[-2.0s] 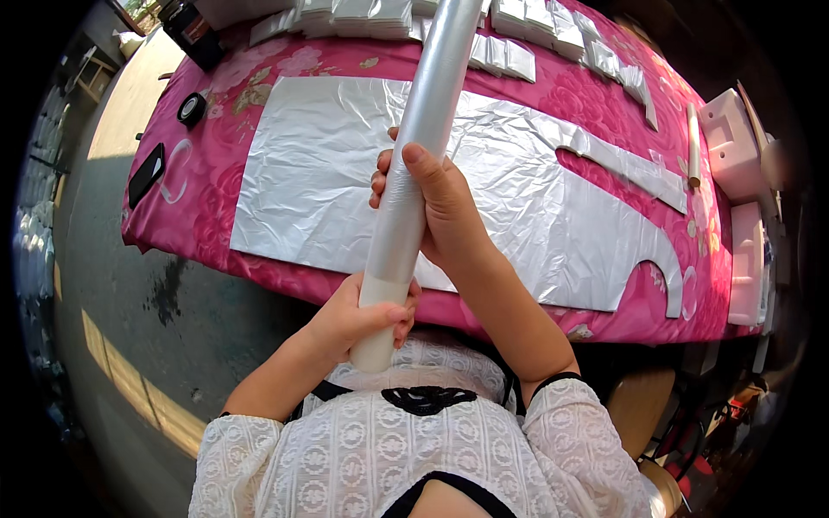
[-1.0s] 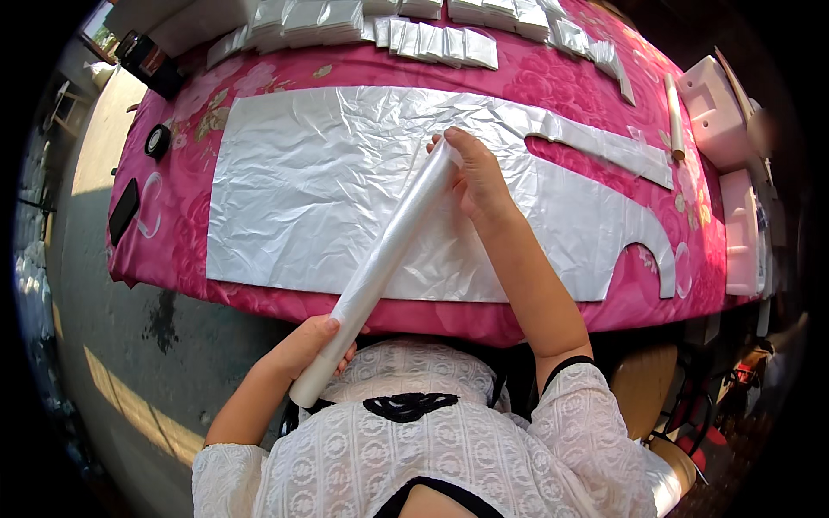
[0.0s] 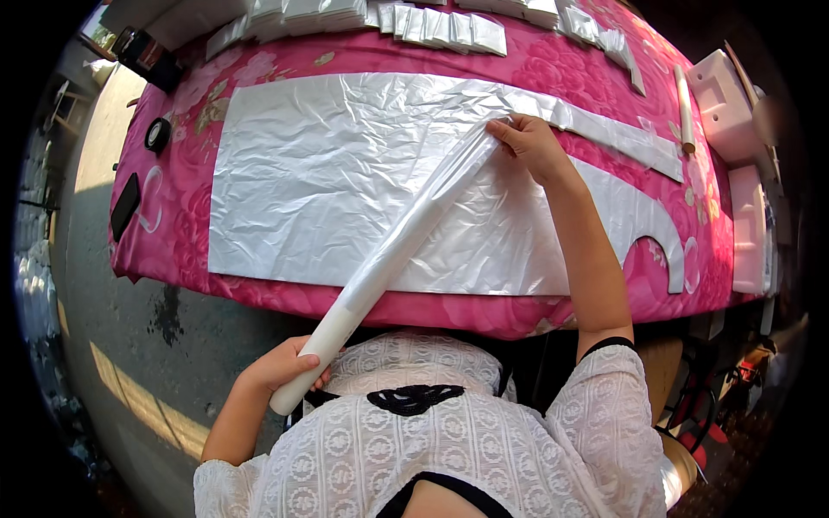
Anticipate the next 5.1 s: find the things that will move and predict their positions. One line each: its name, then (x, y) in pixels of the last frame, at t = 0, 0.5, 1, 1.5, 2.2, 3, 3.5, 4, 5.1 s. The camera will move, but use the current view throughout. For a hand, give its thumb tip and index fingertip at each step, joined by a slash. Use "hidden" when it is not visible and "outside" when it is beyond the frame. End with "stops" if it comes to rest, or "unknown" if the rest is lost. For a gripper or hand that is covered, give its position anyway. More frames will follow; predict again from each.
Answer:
white roller tube: (361, 295) (387, 289) (429, 218) (429, 218) (429, 218) (588, 167) (436, 211) (440, 105) (440, 106)
thin white plastic apron: (421, 215) (454, 189) (453, 177) (446, 183) (451, 176) (444, 185) (422, 171) (423, 205) (427, 211)
left hand: (320, 362)/(339, 353) (295, 330)/(303, 292) (417, 322)/(439, 261) (417, 338)/(440, 272) (416, 333)/(438, 275) (416, 328)/(437, 266) (428, 316)/(447, 282) (422, 333)/(447, 307) (404, 294)/(413, 238)
right hand: (486, 124)/(489, 136) (513, 103)/(516, 115) (484, 105)/(491, 117) (473, 150)/(495, 112) (481, 108)/(482, 116) (593, 196)/(605, 166) (466, 223)/(445, 189) (465, 119)/(452, 88) (443, 249)/(421, 226)

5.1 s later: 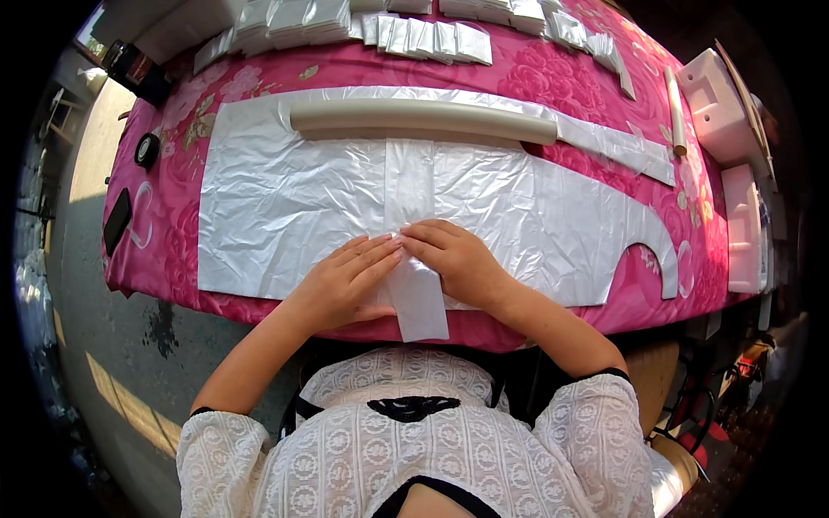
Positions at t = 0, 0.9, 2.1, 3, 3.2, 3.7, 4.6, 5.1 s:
thin white plastic apron: (412, 227) (410, 236) (412, 183) (409, 252) (408, 244) (401, 220) (418, 221) (361, 264)
left hand: (391, 309)/(399, 254) (388, 263)/(400, 227) (416, 255)/(409, 203) (388, 291)/(408, 266) (389, 283)/(403, 255) (387, 238)/(355, 190) (431, 266)/(392, 184) (328, 348)/(334, 333)
right hand: (429, 264)/(406, 242) (435, 246)/(423, 232) (436, 226)/(419, 194) (437, 272)/(421, 261) (441, 255)/(432, 247) (420, 216)/(437, 240) (447, 241)/(454, 211) (322, 305)/(321, 240)

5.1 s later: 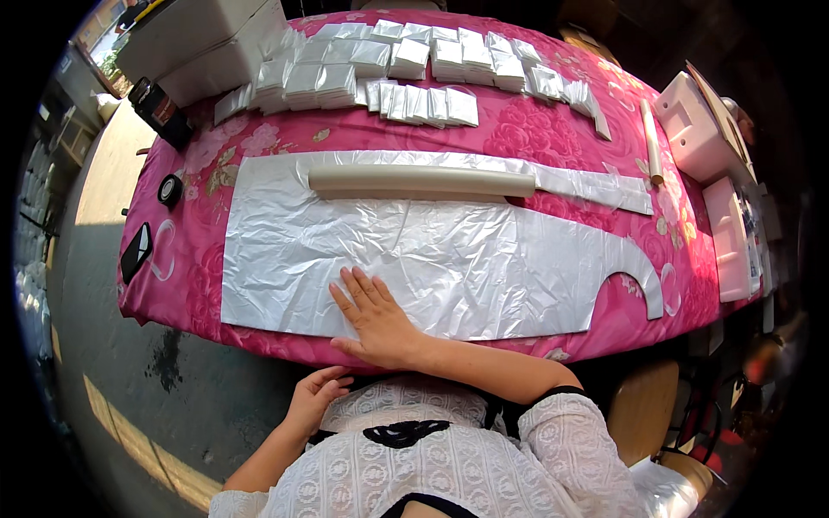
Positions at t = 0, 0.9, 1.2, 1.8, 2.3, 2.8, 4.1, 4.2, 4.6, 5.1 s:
white roller tube: (422, 180) (422, 180) (422, 180) (472, 261) (505, 271) (511, 270) (495, 278) stops
thin white plastic apron: (369, 304) (472, 109) stops
thin white plastic apron: (421, 253) (421, 253) (421, 253) (421, 253) (505, 258) (488, 278) (434, 251) (432, 250) (433, 245) (440, 232)
left hand: (338, 382)/(343, 369) (344, 330)/(345, 305) (329, 332)/(328, 307) (472, 308)/(473, 245) (499, 314)/(515, 258) (450, 283)/(447, 287) (469, 300)/(472, 254) stops
right hand: (334, 341)/(333, 284) (476, 114)/(484, 116) (464, 139)/(471, 123) (499, 308)/(498, 279) (631, 271)/(633, 266) (456, 371)/(452, 329) (488, 301)/(506, 318) (488, 249)/(502, 280) (550, 162)/(536, 159) (475, 135)/(457, 106)

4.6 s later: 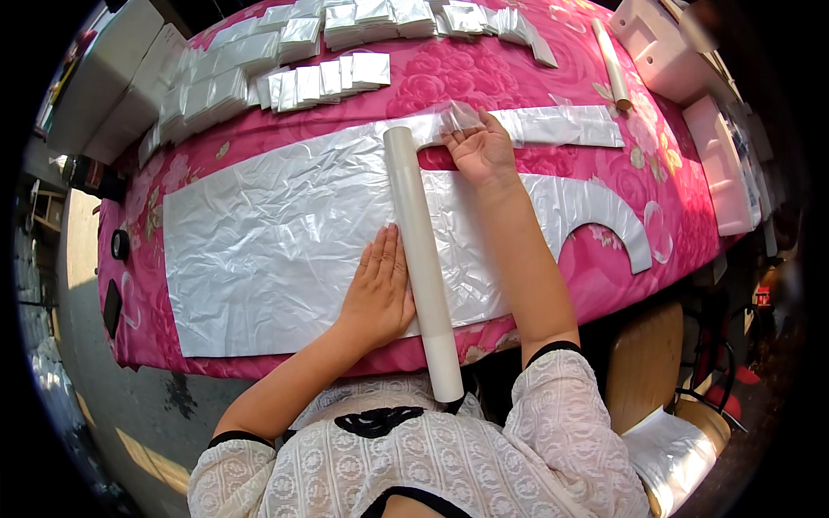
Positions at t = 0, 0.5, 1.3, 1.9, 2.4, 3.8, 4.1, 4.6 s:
white roller tube: (422, 262) (422, 262) (431, 258) (278, 293) (227, 300) (247, 290) (273, 267) (302, 337)
thin white plastic apron: (363, 231) (353, 221) (332, 239) (294, 250) (242, 252) (269, 215) (294, 208) (319, 290)
left hand: (408, 288)/(398, 238) (412, 289)/(405, 239) (426, 284)/(404, 232) (231, 339)/(203, 302) (225, 385)/(204, 353) (267, 402)/(320, 356) (264, 347)/(294, 327) (277, 398)/(321, 392)
right hand: (480, 106)/(464, 106) (317, 116)/(297, 87) (440, 291)/(422, 249) (267, 420)/(240, 393) (224, 302)/(205, 282) (224, 268)/(237, 229) (242, 283)/(265, 247) (347, 163)/(354, 153)

